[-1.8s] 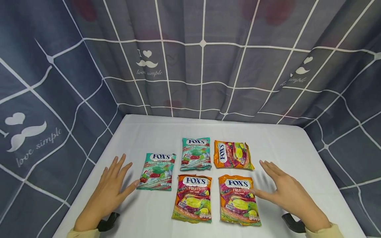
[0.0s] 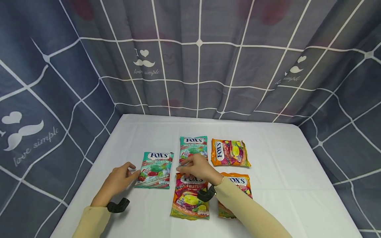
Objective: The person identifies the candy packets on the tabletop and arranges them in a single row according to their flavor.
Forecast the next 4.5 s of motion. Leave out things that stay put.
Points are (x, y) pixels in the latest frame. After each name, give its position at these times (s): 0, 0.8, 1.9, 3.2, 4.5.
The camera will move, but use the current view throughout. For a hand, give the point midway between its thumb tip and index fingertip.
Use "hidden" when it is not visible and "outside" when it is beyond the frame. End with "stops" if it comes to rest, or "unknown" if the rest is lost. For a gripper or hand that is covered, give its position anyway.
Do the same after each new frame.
teal Fox's mint candy packet: (155, 170) (155, 170) (153, 168) (137, 140) (133, 138)
left hand: (135, 172) (140, 173) (139, 170) (122, 139) (118, 138)
right hand: (176, 168) (165, 170) (163, 168) (143, 139) (139, 139)

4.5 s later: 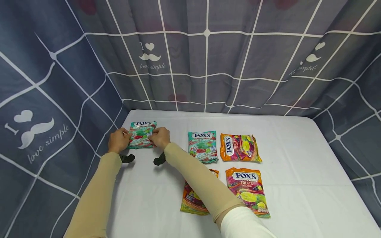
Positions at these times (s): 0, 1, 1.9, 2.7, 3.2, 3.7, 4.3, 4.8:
left hand: (126, 134) (130, 129) (167, 134) (187, 152) stops
right hand: (148, 135) (152, 135) (187, 143) (213, 149) stops

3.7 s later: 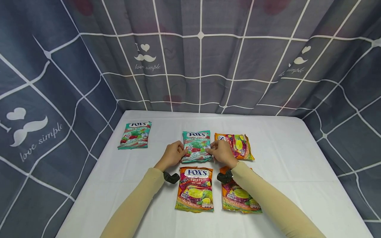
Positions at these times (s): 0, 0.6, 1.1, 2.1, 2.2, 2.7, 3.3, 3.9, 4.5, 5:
teal Fox's mint candy packet: (196, 147) (196, 146) (195, 145) (178, 135) (176, 134) (170, 131) (166, 132) stops
left hand: (184, 152) (185, 151) (182, 150) (165, 140) (163, 138) (156, 136) (152, 136) stops
right hand: (207, 149) (208, 149) (205, 148) (187, 137) (185, 136) (178, 134) (173, 134) stops

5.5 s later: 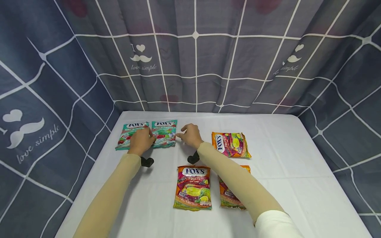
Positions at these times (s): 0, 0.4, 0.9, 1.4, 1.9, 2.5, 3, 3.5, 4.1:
left hand: (151, 138) (162, 136) (185, 137) (202, 141) (211, 147) (215, 149) (216, 146) stops
right hand: (177, 133) (185, 135) (211, 133) (242, 134) (249, 144) (245, 147) stops

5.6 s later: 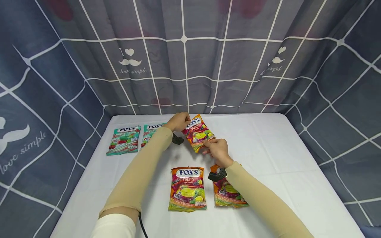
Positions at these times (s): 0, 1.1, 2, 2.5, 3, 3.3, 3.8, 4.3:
orange Fox's fruits candy packet: (198, 133) (187, 134) (187, 135) stops
left hand: (189, 122) (182, 124) (182, 127) (182, 124) (183, 125) (183, 132) (177, 150) (171, 173)
right hand: (203, 143) (182, 145) (183, 147) (184, 149) (188, 153) (197, 159) (203, 171) (202, 185)

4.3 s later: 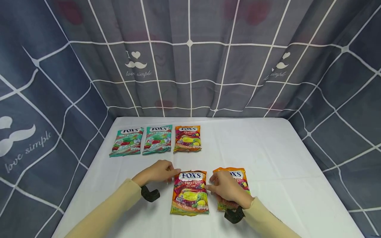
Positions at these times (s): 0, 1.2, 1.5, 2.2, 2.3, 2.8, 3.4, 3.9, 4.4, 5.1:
orange Fox's fruits candy packet: (190, 192) (190, 192) (191, 192) (194, 187) (196, 185) (205, 171) (213, 153) (218, 144) (219, 138) (218, 139)
left hand: (174, 176) (175, 193) (176, 192) (180, 186) (182, 184) (190, 170) (200, 152) (206, 145) (207, 141) (206, 141)
right hand: (205, 188) (201, 195) (202, 195) (207, 191) (208, 189) (217, 174) (226, 155) (230, 145) (230, 139) (228, 138)

